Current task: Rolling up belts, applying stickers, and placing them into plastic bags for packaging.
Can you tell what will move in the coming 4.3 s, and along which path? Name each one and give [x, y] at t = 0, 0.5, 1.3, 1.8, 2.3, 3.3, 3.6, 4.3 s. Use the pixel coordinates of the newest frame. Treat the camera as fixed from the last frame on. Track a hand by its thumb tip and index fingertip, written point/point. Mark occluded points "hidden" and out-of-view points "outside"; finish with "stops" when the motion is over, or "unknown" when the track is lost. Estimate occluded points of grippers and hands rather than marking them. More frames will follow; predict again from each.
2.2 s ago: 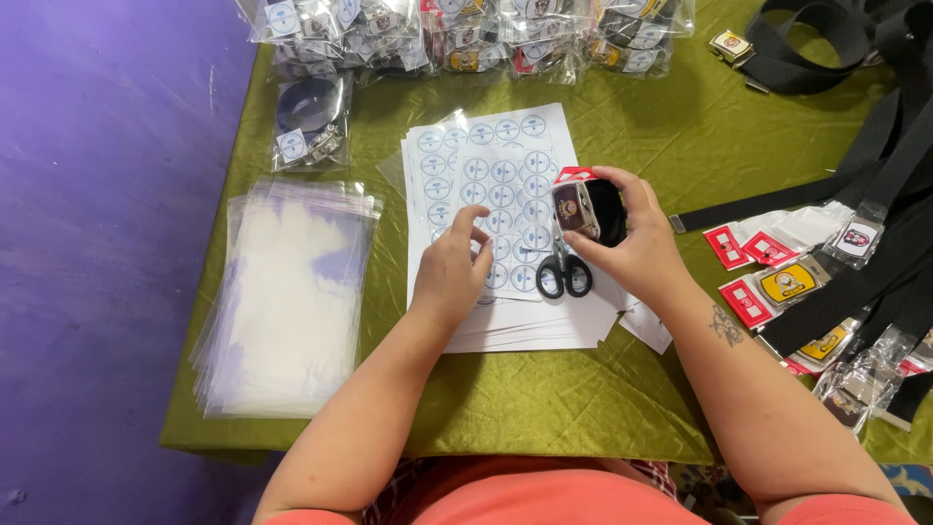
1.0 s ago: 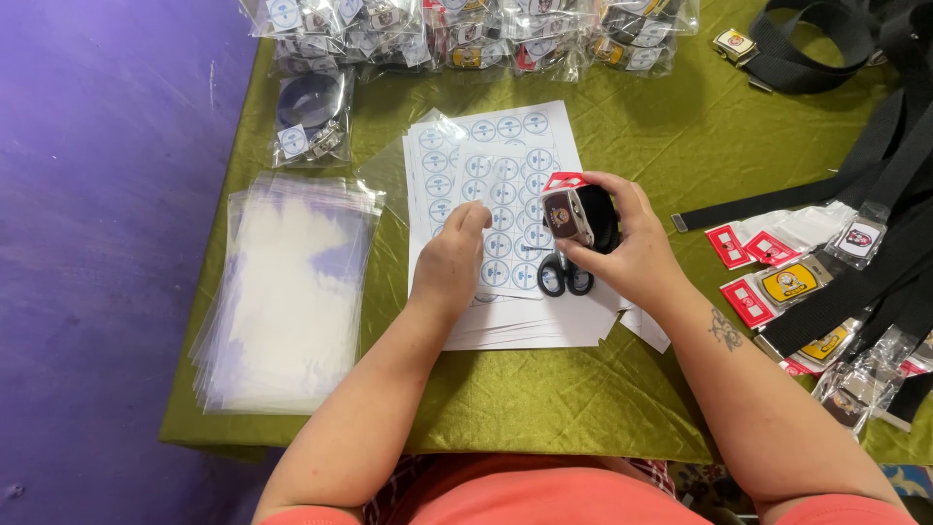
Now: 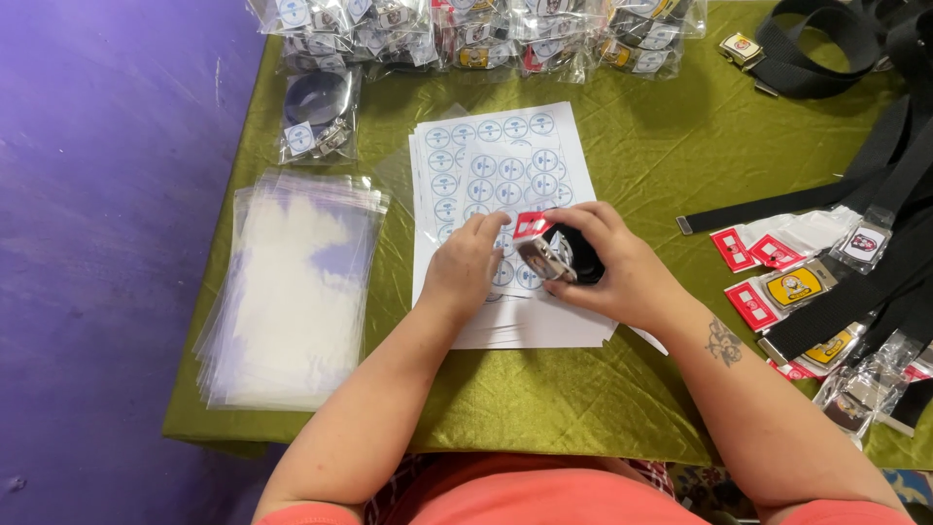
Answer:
rolled black belt with buckle and red tag: [558, 249] [542, 256] [537, 254] [539, 247] [543, 237] [542, 234] [512, 213] [523, 205]
clear plastic bag: [452, 175] [461, 183] [455, 181] [456, 166] [482, 149] [490, 174] [447, 179] [463, 159]
left hand: [493, 249]/[505, 219] [505, 264]/[518, 207] [508, 237]/[516, 223] [515, 247]/[523, 236] [478, 210]/[393, 174] [538, 235]/[529, 212] [490, 212]/[497, 205] [539, 230]/[528, 208]
right hand: [546, 290]/[547, 215] [531, 297]/[523, 231] [520, 290]/[518, 229] [518, 279]/[556, 204] [536, 264]/[550, 207] [524, 268]/[572, 192] [520, 265]/[547, 213] [545, 249]/[558, 237]

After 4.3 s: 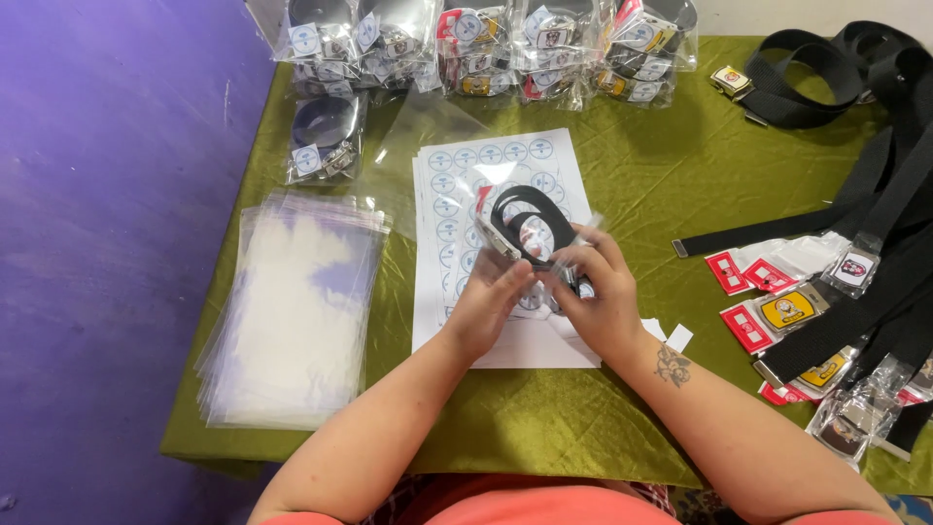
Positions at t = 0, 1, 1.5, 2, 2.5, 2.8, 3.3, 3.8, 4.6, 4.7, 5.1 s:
clear plastic bag: [466, 182] [471, 183] [477, 188] [479, 193] [491, 201] [501, 206] [529, 224] [537, 245] [558, 268] [557, 268] [550, 256]
left hand: [541, 251]/[529, 230] [533, 241]/[524, 229] [511, 222]/[519, 230] [483, 228]/[517, 228] [501, 236]/[523, 234] [527, 248]/[519, 226] [576, 285]/[558, 252] [508, 237]/[497, 217] [527, 247]/[518, 245] [523, 242]/[516, 231] [533, 253]/[523, 233]
right hand: [546, 270]/[558, 259] [538, 280]/[551, 253] [528, 283]/[540, 252] [533, 279]/[546, 256] [532, 280]/[533, 252] [535, 277]/[531, 253] [540, 275]/[540, 254] [529, 278]/[531, 257] [529, 283]/[537, 266] [529, 287]/[533, 260] [536, 278]/[543, 239]

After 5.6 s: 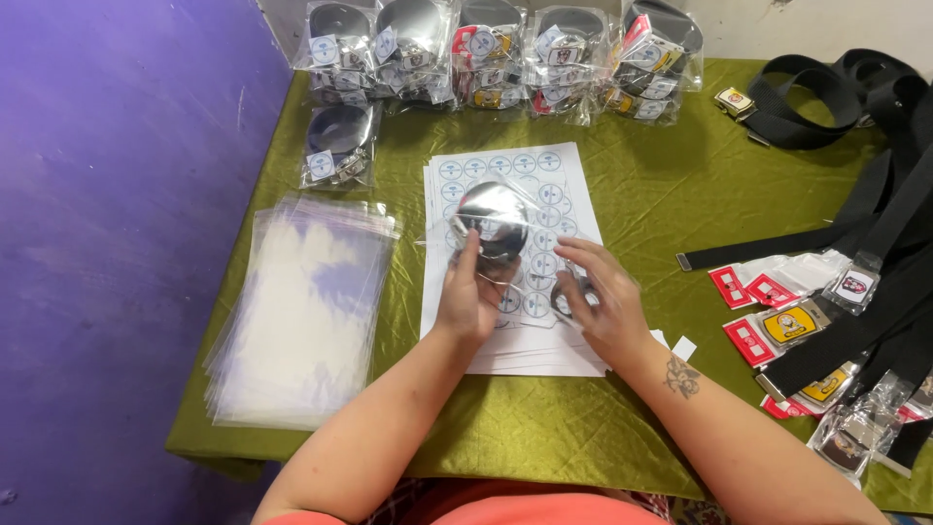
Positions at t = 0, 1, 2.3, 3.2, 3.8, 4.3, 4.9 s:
rolled black belt with buckle and red tag: [491, 222] [534, 219] [534, 272] [593, 202] [575, 203] stops
clear plastic bag: [522, 245] [602, 238] [558, 230] [656, 164] [619, 183] stops
black-handled scissors: [571, 289] [571, 289] [571, 289] [571, 289] [571, 289] [572, 287] [593, 296]
left hand: [471, 230]/[481, 240] [540, 266]/[524, 226] [495, 238]/[500, 240] [521, 273]/[518, 247] [513, 281]/[485, 252] [472, 273]/[453, 246] [474, 279]/[458, 248]
right hand: [561, 272]/[555, 250] [558, 271]/[555, 259] [592, 255]/[593, 255] [653, 225]/[654, 227] [640, 226]/[638, 219] [569, 306]/[587, 296] [614, 314]/[617, 297]

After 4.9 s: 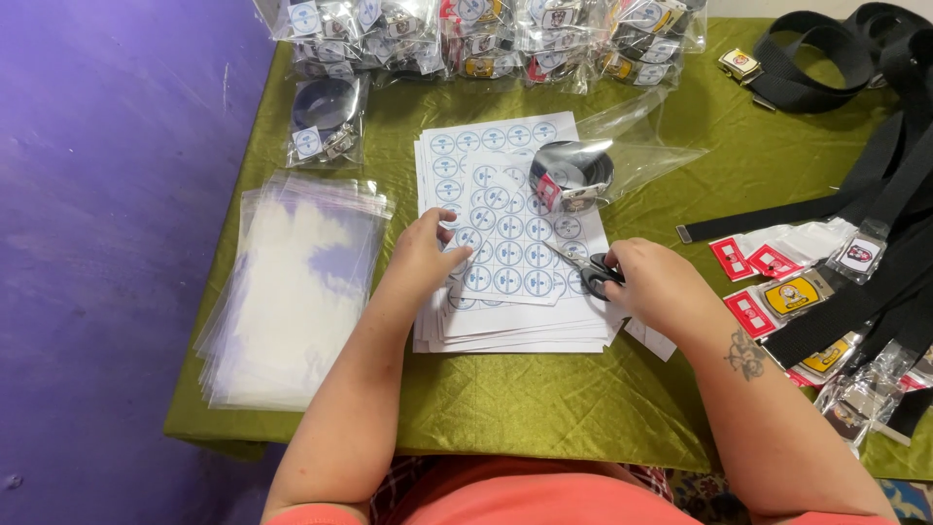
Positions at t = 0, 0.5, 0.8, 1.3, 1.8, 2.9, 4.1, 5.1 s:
black-handled scissors: [589, 270] [572, 244] [598, 225] [606, 218] [608, 215] [527, 274] stops
strip of round blue stickers: [466, 222] [466, 173] [507, 202] [516, 227] [486, 235] [472, 240] stops
left hand: [468, 255]/[451, 224] [468, 205]/[464, 203] [511, 232]/[509, 229] [531, 253]/[532, 243] [514, 230]/[524, 248] [503, 231]/[497, 212] [513, 235]/[501, 217] [510, 236]/[499, 216]
right hand: [611, 288]/[614, 271] [570, 264]/[568, 239] [562, 237]/[572, 224] [569, 240]/[584, 224] [575, 233]/[586, 222] [512, 299]/[507, 283] [513, 295]/[510, 283] [515, 290]/[517, 290]

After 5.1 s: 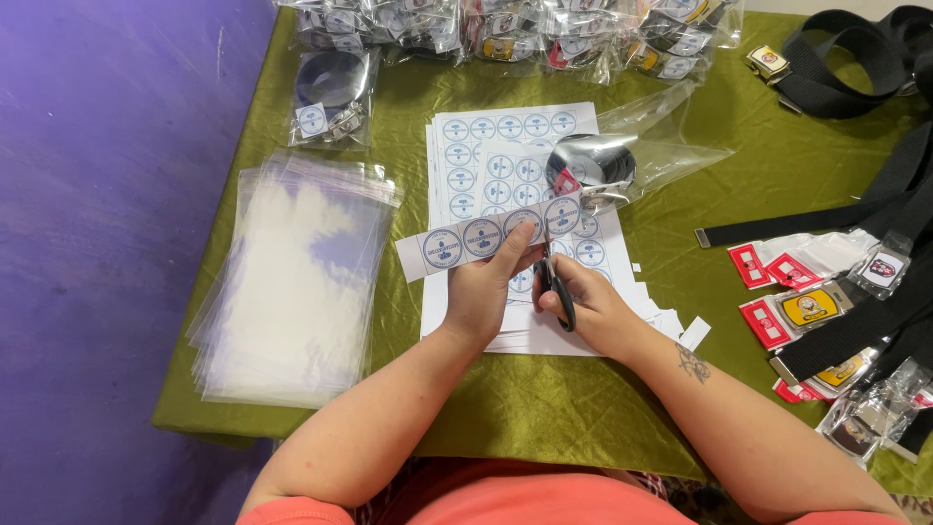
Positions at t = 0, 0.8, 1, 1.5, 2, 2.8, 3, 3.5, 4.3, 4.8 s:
strip of round blue stickers: [491, 235] [490, 234] [489, 235] [489, 235] [494, 236] [499, 237] [500, 237] [454, 219] [512, 240] [512, 236]
single cut round blue sticker: hidden hidden hidden hidden hidden hidden hidden hidden [576, 267] [597, 218]
left hand: [531, 236]/[517, 213] [531, 230]/[520, 210] [532, 229]/[521, 208] [533, 228]/[520, 205] [534, 236]/[520, 211] [539, 232]/[514, 207] [538, 233]/[514, 210] [489, 195]/[485, 193] [568, 251]/[544, 250] [568, 256]/[570, 279]
right hand: [534, 293]/[533, 291] [531, 290]/[537, 294] [532, 290]/[539, 294] [533, 289]/[540, 294] [536, 287]/[544, 291] [538, 281]/[543, 288] [538, 281]/[543, 288] [539, 286]/[549, 283] [581, 258]/[583, 222] [608, 227]/[611, 219]

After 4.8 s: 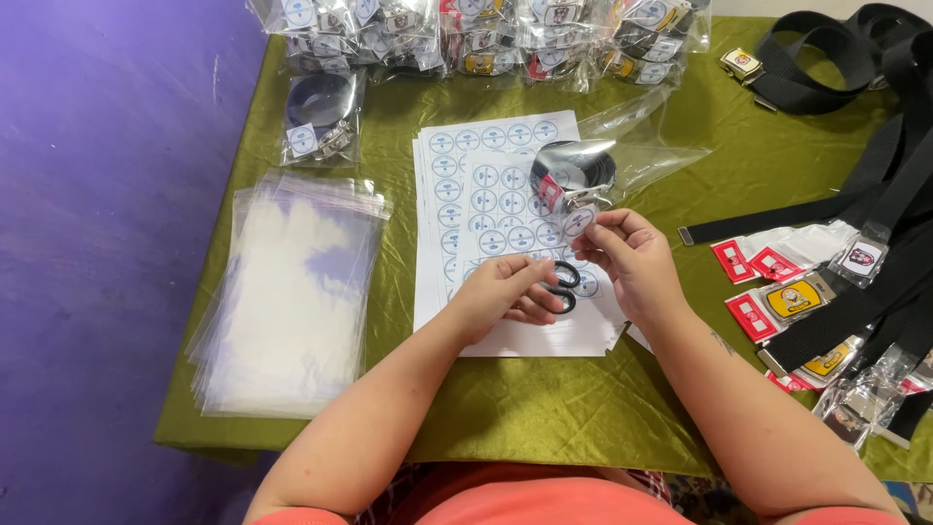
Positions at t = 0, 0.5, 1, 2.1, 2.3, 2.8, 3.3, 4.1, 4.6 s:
rolled black belt with buckle and red tag: [573, 175] [573, 175] [573, 175] [573, 175] [573, 175] [553, 176] [482, 156] [493, 212] [501, 222]
clear plastic bag: [618, 152] [618, 152] [618, 152] [618, 152] [615, 154] [592, 138] [461, 105] [589, 173] [579, 221]
single cut round blue sticker: [579, 222] [550, 239] [637, 193] [696, 139] [683, 150] [669, 109] [557, 57] [769, 109] [651, 207]
left hand: [551, 260]/[555, 282] [539, 252]/[538, 254] [534, 249]/[536, 251] [519, 240]/[524, 237] [521, 238]/[525, 237] [528, 241]/[532, 248] [458, 209]/[513, 227] [461, 202]/[487, 208] [458, 198]/[501, 217]
right hand: [590, 230]/[592, 222] [577, 236]/[569, 238] [643, 191]/[641, 192] [701, 132]/[701, 140] [688, 145]/[692, 149] [677, 101]/[673, 105] [570, 42]/[582, 54] [783, 102]/[782, 111] [668, 203]/[648, 186]

